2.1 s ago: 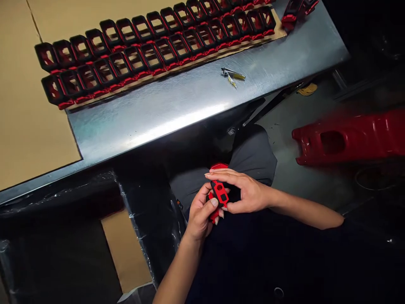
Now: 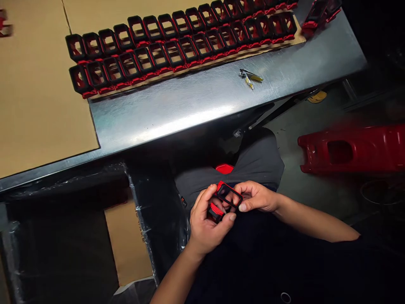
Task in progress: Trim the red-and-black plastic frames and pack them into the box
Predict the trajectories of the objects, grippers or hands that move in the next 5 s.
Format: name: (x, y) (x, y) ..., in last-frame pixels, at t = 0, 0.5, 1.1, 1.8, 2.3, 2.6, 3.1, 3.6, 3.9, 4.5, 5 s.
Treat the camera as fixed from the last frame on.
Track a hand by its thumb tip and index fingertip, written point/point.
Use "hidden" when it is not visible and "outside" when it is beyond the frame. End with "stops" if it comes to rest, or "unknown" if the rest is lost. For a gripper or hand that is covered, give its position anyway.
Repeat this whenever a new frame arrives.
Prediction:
metal nail clipper with yellow handles: (249, 78) (249, 78) (249, 78) (249, 78) (251, 77) (251, 143) (251, 206) (248, 206) (248, 206) (240, 209) (251, 102)
red-and-black plastic frame: (228, 197) (230, 195) (237, 193) (224, 196) (215, 196) (219, 203) (233, 203) (232, 202) (231, 203) (227, 203) (200, 206)
red-and-black plastic frame: (215, 212) (212, 210) (216, 211) (215, 208) (206, 207) (207, 213) (220, 209) (218, 208) (218, 209) (213, 209) hidden
left hand: (233, 213)/(216, 184) (228, 212)/(218, 188) (234, 210)/(225, 195) (238, 211)/(214, 180) (224, 207)/(204, 180) (234, 224)/(208, 183) (248, 231)/(227, 186) (246, 228)/(226, 186) (245, 228)/(225, 187) (239, 227)/(220, 186) (205, 234)/(194, 187)
right hand: (240, 211)/(236, 204) (235, 208)/(233, 203) (245, 186)/(243, 192) (232, 210)/(227, 210) (245, 81)/(258, 68) (243, 143)/(241, 137) (247, 219)/(244, 219) (247, 219)/(245, 217) (246, 219)/(244, 217) (240, 218)/(240, 223) (252, 109)/(257, 107)

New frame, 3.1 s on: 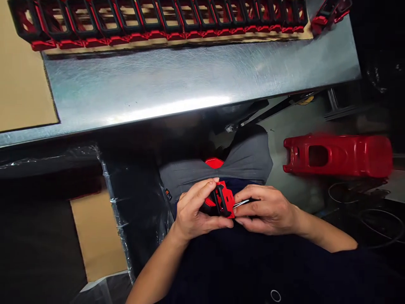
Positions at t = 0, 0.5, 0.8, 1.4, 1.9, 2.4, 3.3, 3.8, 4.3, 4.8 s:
metal nail clipper with yellow handles: (242, 203) (239, 203) (239, 203) (230, 206) (254, 93) (254, 74) stops
red-and-black plastic frame: (224, 200) (222, 199) (221, 199) (217, 200) (187, 202) (191, 204) (198, 213) hidden hidden hidden
red-and-black plastic frame: (209, 205) (207, 205) (207, 205) (202, 205) hidden hidden (187, 222) (123, 216) (83, 212) (205, 180)
left hand: (236, 228)/(219, 181) (234, 226)/(218, 181) (233, 225)/(216, 182) (227, 224)/(211, 181) (191, 232)/(182, 181) (199, 230)/(179, 183) (209, 234)/(180, 198) (105, 188)/(104, 193) (56, 193)/(70, 190) (196, 164)/(204, 159)
right hand: (237, 217)/(233, 216) (237, 217)/(234, 214) (236, 217)/(233, 214) (230, 216)/(229, 221) (254, 101)/(258, 100) (231, 139)/(230, 136) (211, 180)/(210, 190) (217, 170)/(219, 172) (218, 173)/(218, 175) (201, 199)/(206, 191)

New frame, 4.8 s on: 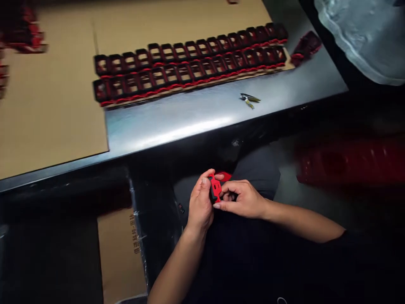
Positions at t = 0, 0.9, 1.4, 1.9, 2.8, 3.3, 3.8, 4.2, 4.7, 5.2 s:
red-and-black plastic frame: (216, 189) (224, 199) (226, 199) (228, 201) (225, 196) (224, 199) (226, 199) (228, 199) (231, 202) (226, 199)
left hand: (207, 175)/(213, 171) (229, 212)/(218, 177) (231, 213)/(222, 180) (231, 215)/(223, 182) (228, 211)/(219, 180) (232, 207)/(216, 178) (230, 205)/(213, 180) (229, 206)/(213, 187) (234, 212)/(211, 188) (227, 206)/(222, 182)
right hand: (213, 206)/(217, 199) (235, 207)/(226, 198) (233, 186)/(230, 199) (234, 180)/(234, 204) (230, 205)/(227, 207) (234, 196)/(226, 196) (233, 198)/(225, 193) (230, 203)/(226, 196) (237, 197)/(224, 199) (226, 207)/(227, 199)

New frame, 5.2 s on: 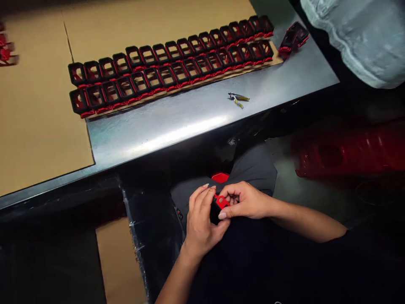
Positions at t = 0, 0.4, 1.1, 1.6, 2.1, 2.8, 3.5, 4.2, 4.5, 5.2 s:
metal nail clipper with yellow handles: (237, 99) (240, 100) (242, 205) (235, 214) (220, 218) (241, 213) (242, 212) (241, 212) (238, 213) (242, 112)
red-and-black plastic frame: (220, 205) (216, 208) (225, 205) (228, 198) (224, 203) (224, 211) (225, 211) (224, 210) (223, 210) (204, 214)
left hand: (222, 211)/(214, 188) (222, 215)/(207, 189) (226, 215)/(217, 188) (218, 218)/(218, 187) (234, 209)/(212, 186) (239, 233)/(218, 191) (238, 232)/(218, 191) (238, 229)/(219, 190) (235, 229)/(216, 190) (220, 232)/(190, 198)
right hand: (219, 215)/(221, 204) (238, 104)/(245, 96) (241, 211)/(242, 207) (232, 217)/(227, 206) (224, 222)/(219, 204) (239, 226)/(240, 223) (239, 226)/(240, 223) (239, 225)/(238, 222) (236, 221)/(234, 222) (243, 121)/(247, 119)

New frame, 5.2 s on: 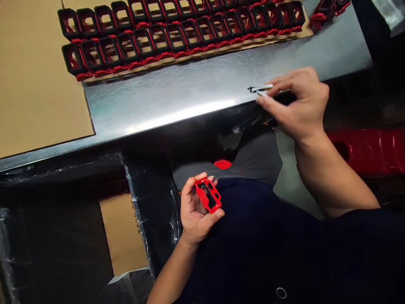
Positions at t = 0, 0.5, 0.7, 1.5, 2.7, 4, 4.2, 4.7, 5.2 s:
metal nail clipper with yellow handles: (260, 89) (258, 75) stops
red-and-black plastic frame: (208, 195) (211, 195) (220, 198) (236, 206) (216, 206) (221, 208) stops
left hand: (224, 214)/(195, 179) (227, 211)/(197, 182) (230, 207)/(209, 185) (229, 213)/(244, 187) (227, 210)/(206, 197) (231, 214)/(213, 199) (230, 214)/(213, 199) (230, 215)/(214, 200) (230, 215)/(215, 201)
right hand: (259, 101)/(264, 100) (237, 157)/(232, 155) (229, 204)/(228, 203) (233, 219)/(234, 211) (223, 205)/(219, 204) (229, 202)/(223, 210) (230, 202)/(221, 210) (225, 204)/(224, 209) (225, 205)/(224, 210)

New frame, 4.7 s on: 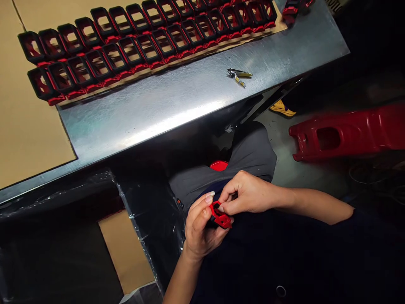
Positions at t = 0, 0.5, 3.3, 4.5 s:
red-and-black plastic frame: hidden hidden (281, 86) (211, 200)
red-and-black plastic frame: hidden hidden (290, 97) (225, 189)
left hand: (230, 219)/(210, 209) (229, 219)/(210, 210) (193, 189)/(185, 173) (205, 191)/(215, 186)
right hand: (222, 210)/(222, 215) (223, 210)/(222, 215) (279, 95)/(286, 76) (223, 207)/(214, 175)

